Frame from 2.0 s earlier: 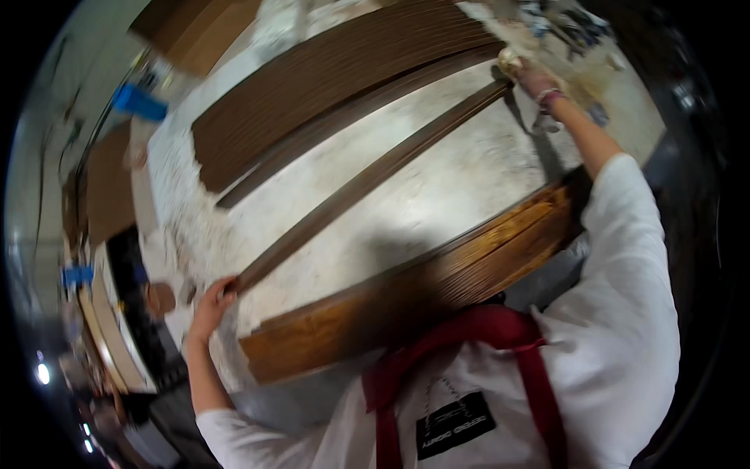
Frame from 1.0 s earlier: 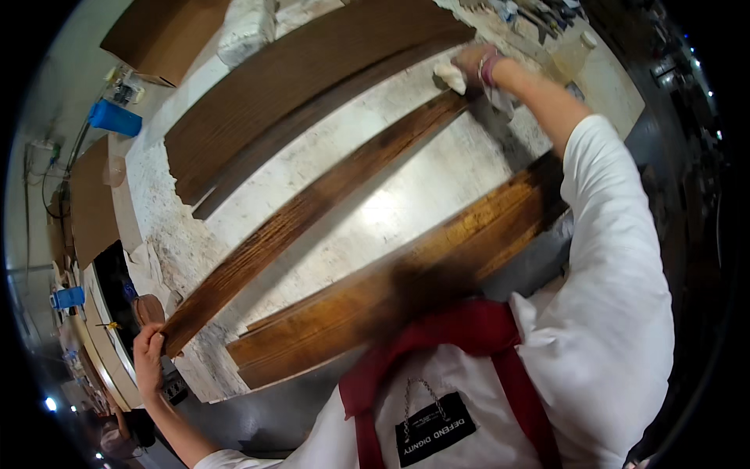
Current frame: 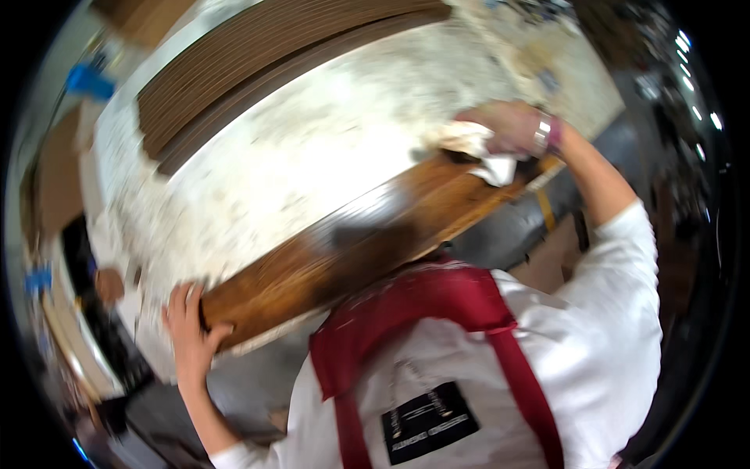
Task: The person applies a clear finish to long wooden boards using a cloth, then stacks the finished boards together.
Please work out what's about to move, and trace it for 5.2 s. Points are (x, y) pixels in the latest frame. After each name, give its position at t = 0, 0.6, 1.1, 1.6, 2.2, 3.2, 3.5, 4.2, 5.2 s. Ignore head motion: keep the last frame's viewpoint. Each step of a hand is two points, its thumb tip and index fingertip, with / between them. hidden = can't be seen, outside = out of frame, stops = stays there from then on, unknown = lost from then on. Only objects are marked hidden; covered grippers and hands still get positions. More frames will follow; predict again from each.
stained white cloth: (472, 144) (586, 131) (531, 222) (447, 254) (439, 258) (473, 72) (302, 70) (429, 49) (400, 84)
long brown wooden board: (334, 234) (397, 168) (412, 162) (438, 171) (419, 129) (372, 222) stops
long brown wooden board: (279, 75) (279, 75) (279, 75) (279, 75) (279, 75) (296, 89) (315, 75) (326, 106) (302, 123)
left hand: (232, 327)/(197, 289) (274, 270)/(263, 227) (272, 283)/(252, 242) (398, 155)/(390, 120) (455, 145)/(431, 143) (244, 137)/(244, 125) (259, 126)/(247, 105) (264, 162)/(250, 138) (192, 233)/(181, 200)
right hand: (489, 153)/(456, 119) (596, 131)/(590, 112) (536, 217)/(526, 203) (449, 249)/(446, 230) (438, 259)/(437, 248) (461, 43)/(463, 31) (306, 90)/(292, 68) (433, 44)/(428, 43) (392, 58)/(393, 48)

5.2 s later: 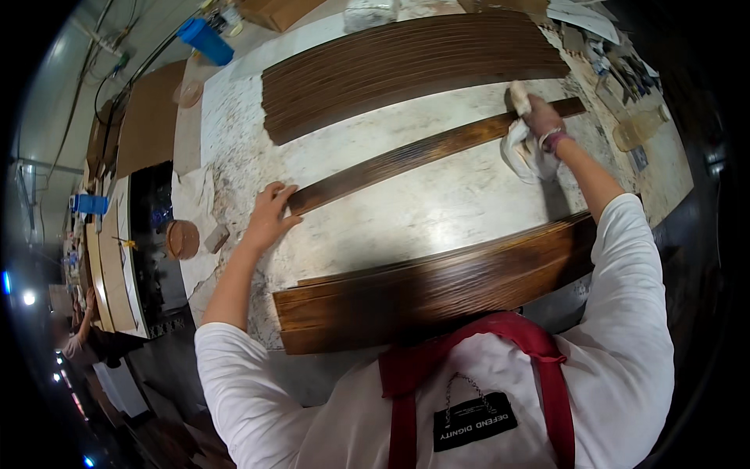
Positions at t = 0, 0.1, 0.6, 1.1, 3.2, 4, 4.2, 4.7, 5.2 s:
stained white cloth: (521, 135) (470, 129) (382, 171) (315, 222) (538, 88) (480, 115) (317, 180) (533, 112) (563, 121)
long brown wooden board: (428, 149) (432, 149) (432, 145) (435, 153) (446, 242) stops
long brown wooden board: hidden hidden hidden hidden (407, 140) (423, 145) (424, 143) (425, 144) (425, 133)
left hand: (298, 221)/(296, 187) (300, 220)/(297, 191) (303, 214)/(273, 175) (291, 212)/(308, 221) (402, 158)/(395, 132) (297, 212)/(284, 175) (303, 208)/(274, 169) (296, 210)/(286, 176) (411, 142)/(404, 129)
right hand: (519, 109)/(519, 100) (469, 131)/(469, 116) (371, 162)/(366, 151) (322, 219)/(316, 211) (537, 88)/(533, 86) (481, 116)/(479, 105) (319, 182)/(314, 180) (541, 115)/(535, 104) (568, 104)/(563, 79)

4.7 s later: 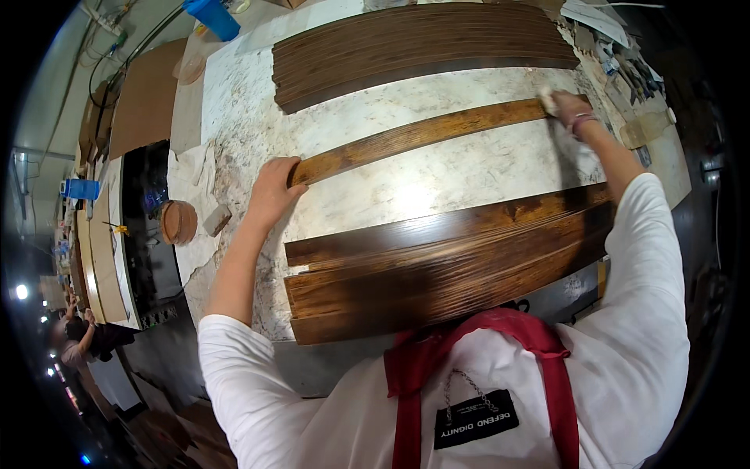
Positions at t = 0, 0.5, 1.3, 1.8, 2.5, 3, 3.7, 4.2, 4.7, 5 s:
stained white cloth: (548, 106) (579, 116) (577, 113) (561, 139) (424, 89) (580, 100) (377, 149) (435, 113) (417, 134) (479, 123)
long brown wooden board: (436, 129) (436, 118) (457, 229) stops
long brown wooden board: hidden hidden hidden (418, 72) (412, 101) (413, 134) (430, 126) (426, 131) (417, 132) (426, 135)
long brown wooden board: hidden hidden hidden (435, 87) (437, 127) stops
left hand: (306, 188)/(298, 150) (434, 123)/(425, 109) (436, 147)/(433, 108) (399, 103)/(384, 68) (414, 134)/(407, 110) (402, 158)/(401, 124) (303, 201)/(289, 158) (292, 185)/(292, 175) (273, 166)/(286, 178) (325, 172)/(307, 136)
right hand: (556, 108)/(551, 98) (585, 101)/(581, 77) (587, 102)/(586, 78) (562, 123)/(560, 109) (438, 101)/(433, 93) (584, 90)/(584, 80) (380, 159)/(377, 153) (407, 107)/(398, 91) (432, 141)/(415, 120) (490, 117)/(478, 105)

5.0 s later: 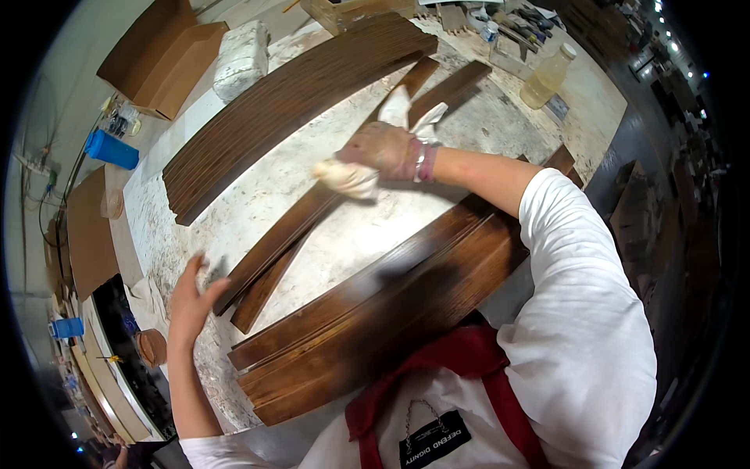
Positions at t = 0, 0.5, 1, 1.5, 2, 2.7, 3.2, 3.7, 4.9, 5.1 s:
stained white cloth: (352, 176) (476, 87) (434, 81) (270, 262) (329, 197) (335, 206) (466, 80) (467, 90) (449, 159) (451, 161)
long brown wooden board: (334, 188) (352, 186) (388, 269) (388, 269) (388, 269) (388, 269) (388, 269) hidden hidden hidden
long brown wooden board: (326, 193) (326, 193) (318, 201) (315, 212) (344, 192) (349, 176) (324, 183) (370, 261) (421, 244) (421, 244)
left hand: (231, 284)/(207, 258) (296, 303)/(282, 266) (300, 302)/(292, 272) (253, 318)/(238, 298) (288, 257)/(273, 226) (304, 234)/(289, 199) (333, 197)/(318, 175) (358, 293)/(344, 259) (245, 175)/(224, 150) (247, 180)/(226, 157)
right hand: (361, 164)/(344, 159) (486, 78)/(479, 68) (434, 89)/(444, 68) (284, 246)/(278, 244) (356, 184)/(351, 172) (357, 193)/(330, 187) (489, 87)/(477, 67) (491, 90)/(482, 63) (473, 160)/(453, 136) (473, 162)/(453, 139)

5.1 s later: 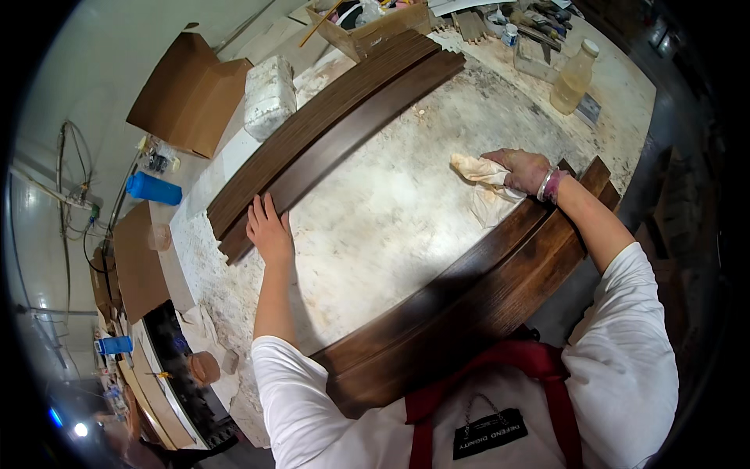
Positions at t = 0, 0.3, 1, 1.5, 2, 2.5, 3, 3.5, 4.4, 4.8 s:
stained white cloth: (484, 182) (481, 181) (479, 180) (480, 182) (361, 198) (403, 159) (422, 176) (311, 291) (446, 114) (479, 90)
long brown wooden board: hidden hidden hidden (343, 174) (387, 209) (398, 212) (374, 240) (367, 243) (367, 238) (383, 214)
left hand: (287, 216)/(264, 197) (286, 217)/(261, 196) (296, 224)/(285, 204) (290, 231)/(285, 217) (353, 279)/(342, 249) (353, 278)/(349, 249) (293, 341)/(277, 316) (292, 336)/(269, 305) (267, 334)/(272, 338) (349, 275)/(337, 251)
right hand: (506, 181)/(484, 158) (499, 179)/(479, 158) (496, 180)/(480, 162) (497, 183)/(480, 161) (387, 199)/(379, 184) (412, 163)/(405, 156) (426, 177)/(415, 165) (327, 280)/(318, 280) (456, 118)/(452, 107) (479, 91)/(479, 93)

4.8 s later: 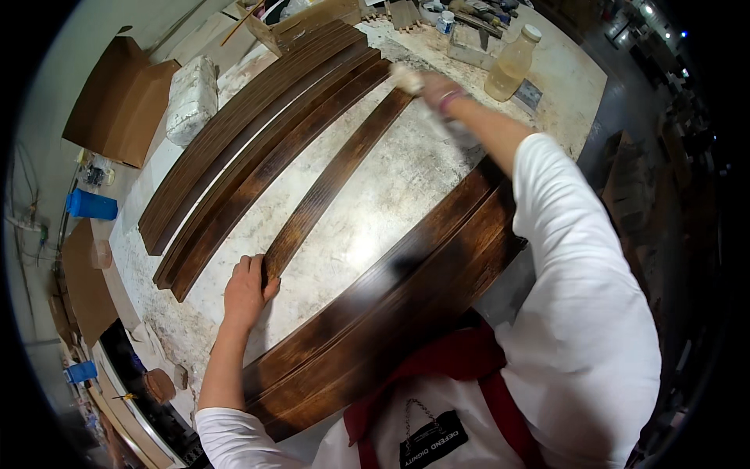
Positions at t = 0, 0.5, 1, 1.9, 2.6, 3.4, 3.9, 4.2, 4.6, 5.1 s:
stained white cloth: (408, 80) (453, 90) (506, 75) (329, 178) (375, 111) (217, 318) (436, 73) (433, 80) (476, 83) (489, 84)
long brown wooden board: (307, 213) (303, 216) (362, 286) (366, 266) (366, 266) (366, 266) (366, 266) (366, 266) (366, 266) hidden
long brown wooden board: (265, 171) (265, 171) (265, 171) (320, 201) (315, 201) (306, 203) (310, 198) (311, 190) (304, 185) (354, 271)
left hand: (275, 279)/(261, 256) (303, 256)/(285, 227) (330, 342)/(320, 305) (275, 267)/(259, 248) (284, 254)/(265, 234) (225, 330)/(195, 302) (258, 288)/(238, 256) (310, 221)/(295, 193) (309, 211)/(292, 191) (344, 317)/(332, 279)
right hand: (407, 80)/(409, 83) (457, 82)/(458, 57) (535, 55)/(527, 21) (332, 164)/(327, 157) (384, 118)/(383, 103) (223, 316)/(218, 309) (436, 87)/(437, 80) (445, 88)/(437, 76) (480, 84)/(482, 61) (505, 49)/(497, 16)

